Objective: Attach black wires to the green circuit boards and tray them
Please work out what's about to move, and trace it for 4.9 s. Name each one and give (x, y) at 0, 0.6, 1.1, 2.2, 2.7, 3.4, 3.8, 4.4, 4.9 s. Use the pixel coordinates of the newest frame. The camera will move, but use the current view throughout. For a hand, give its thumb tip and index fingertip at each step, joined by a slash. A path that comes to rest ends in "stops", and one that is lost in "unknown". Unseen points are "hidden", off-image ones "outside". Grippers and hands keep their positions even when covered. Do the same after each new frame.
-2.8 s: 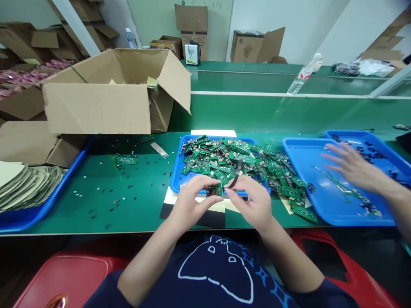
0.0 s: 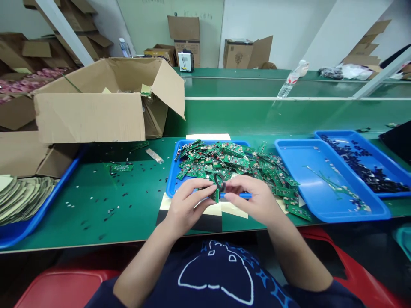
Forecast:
green circuit board: (215, 193) (214, 191) (215, 190) (211, 183) (214, 187) (213, 188) (187, 173) (226, 186) (307, 186)
thin black adhesive strip: (220, 181) (240, 190) (238, 206) (218, 187) (237, 195) (233, 197) (235, 158) (241, 169) (315, 162)
left hand: (213, 201)/(219, 190) (208, 196)/(214, 189) (206, 194)/(212, 188) (213, 189)/(211, 175) (208, 192)/(213, 182) (213, 197)/(220, 180) (189, 178)/(191, 163) (228, 195)/(230, 188) (209, 179)/(205, 172)
right hand: (230, 191)/(227, 190) (226, 185)/(220, 186) (218, 198)/(221, 209) (216, 186)/(218, 194) (218, 189)/(223, 202) (215, 194)/(222, 202) (230, 180)/(224, 164) (229, 190)/(239, 160) (304, 176)/(315, 155)

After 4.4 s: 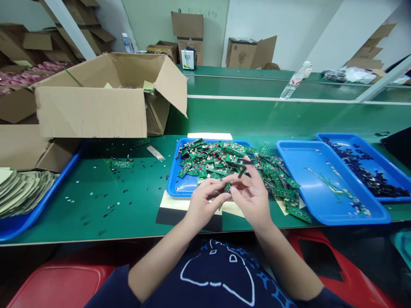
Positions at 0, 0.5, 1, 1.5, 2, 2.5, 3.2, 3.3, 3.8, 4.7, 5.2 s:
green circuit board: (229, 186) (308, 188) (309, 189) (310, 191) (310, 191) (310, 191) hidden hidden hidden hidden hidden
green circuit board: hidden hidden (190, 173) (205, 192) (203, 189) (207, 186) (202, 188) (202, 188) (194, 190) (202, 201) (206, 203)
thin black adhesive strip: (243, 169) (317, 164) (306, 156) (229, 161) (229, 168) (219, 187) (217, 204) (215, 207) (207, 210) (232, 214) hidden
left hand: (229, 195)/(231, 188) (210, 177)/(205, 171) (192, 177)/(194, 170) (196, 197)/(197, 178) (199, 187)/(196, 191) (214, 189)/(213, 185) (212, 191)/(212, 185) (217, 191)/(215, 191) (210, 188)/(203, 197) (208, 189)/(217, 184) (211, 192)/(216, 203)
right hand: (230, 189)/(241, 160) (305, 178)/(317, 157) (286, 174)/(304, 157) (216, 185)/(227, 159) (215, 188)/(229, 162) (216, 195)/(209, 178) (227, 189)/(217, 188) (224, 191)/(213, 188) (213, 192)/(209, 173) (227, 184)/(225, 188) (216, 192)/(214, 195)

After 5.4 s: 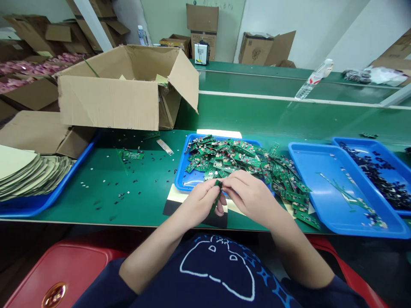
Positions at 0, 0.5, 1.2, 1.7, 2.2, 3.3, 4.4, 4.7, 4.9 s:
green circuit board: (215, 198) (218, 198) (212, 193) (218, 181) (225, 185) (222, 178) (230, 189) (227, 183) (225, 183)
thin black adhesive strip: hidden hidden (238, 183) (238, 181) (237, 178) (244, 206) (234, 179) (233, 181) (249, 199)
left hand: (221, 187)/(225, 198) (222, 186)/(225, 200) (217, 177)/(219, 192) (219, 183)/(228, 187) (222, 190)/(232, 173) (221, 185)/(222, 171) (222, 194)/(231, 182) (219, 188)/(225, 175) (215, 187)/(225, 177)
right hand: (226, 188)/(223, 192) (226, 185)/(225, 190) (230, 185)/(225, 183) (249, 182)/(255, 167) (235, 189)/(228, 190) (225, 188)/(222, 182) (234, 187)/(234, 190) (234, 193)/(226, 190) (236, 187)/(226, 186)

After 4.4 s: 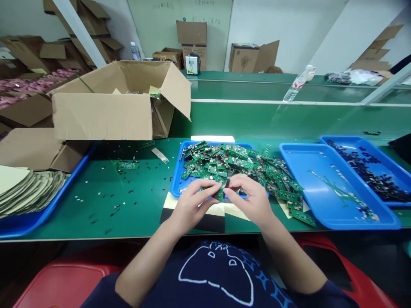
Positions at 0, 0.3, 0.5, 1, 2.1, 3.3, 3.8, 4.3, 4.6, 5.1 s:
green circuit board: (220, 193) (217, 188) (216, 188) (219, 188) (295, 194) (318, 196) stops
green circuit board: hidden hidden hidden hidden hidden (191, 170) (186, 181) (212, 200) (210, 209) (200, 195)
thin black adhesive strip: (227, 183) (225, 185) (242, 202) (243, 210) (291, 163) (208, 208) (216, 201) (229, 189) (225, 182) (222, 185)
black adhesive sheet with yellow backing: (194, 217) (194, 217) (194, 217) (194, 217) hidden (203, 230) (209, 213) stops
left hand: (216, 199)/(223, 186) (213, 193)/(217, 180) (209, 192)/(217, 182) (214, 194)/(222, 181) (213, 188)/(214, 181) (193, 175)/(188, 171) (189, 188)/(181, 182) (218, 207)/(214, 193) (213, 206)/(212, 209) (213, 202)/(204, 207)
right hand: (227, 191)/(227, 194) (227, 196)/(219, 195) (229, 190)/(220, 191) (223, 196)/(226, 203) (296, 183)/(302, 169) (207, 239)/(203, 212) (215, 226)/(215, 204) (219, 193)/(228, 167) (224, 200)/(220, 182) (223, 195)/(215, 185)

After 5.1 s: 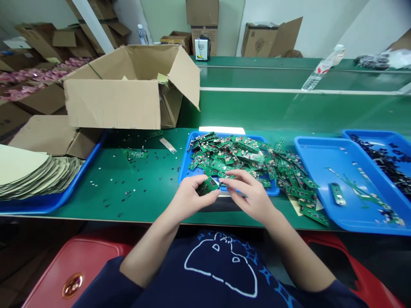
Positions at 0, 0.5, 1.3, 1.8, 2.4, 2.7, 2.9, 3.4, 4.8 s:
green circuit board: (207, 187) (213, 188) (212, 199) (213, 198) (214, 206) (209, 180) (216, 181) (219, 179) (216, 192)
thin black adhesive strip: (230, 177) (227, 181) (219, 181) (220, 182) (241, 187) (244, 162) (234, 175) (228, 190) (221, 181)
left hand: (221, 194)/(211, 199) (224, 190)/(222, 192) (219, 188)/(229, 191) (218, 184)/(221, 200) (223, 192)/(220, 215) (217, 182)/(222, 172) (221, 188)/(224, 172) (218, 184)/(221, 168) (221, 193)/(219, 185)
right hand: (231, 188)/(223, 177) (232, 181)/(231, 184) (224, 189)/(221, 192) (222, 187)/(222, 187) (228, 184)/(220, 186) (234, 179)/(239, 157) (227, 185)/(225, 181) (232, 180)/(224, 188) (226, 180)/(224, 183)

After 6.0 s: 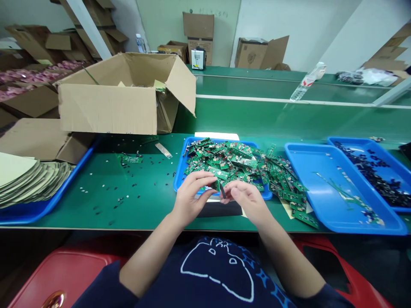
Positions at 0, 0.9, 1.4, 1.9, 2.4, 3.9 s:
green circuit board: (220, 188) (211, 195) (266, 195) (295, 195) (326, 195) (326, 195)
thin black adhesive strip: (225, 193) (217, 185) hidden hidden hidden hidden
left hand: (215, 190)/(217, 181) (217, 191)/(221, 191) (239, 208)/(242, 195) (234, 216)/(239, 208) (244, 211)/(247, 202) (184, 211)/(183, 206)
right hand: (227, 192)/(223, 195) (224, 188)/(225, 188) (280, 187)/(284, 181) unknown

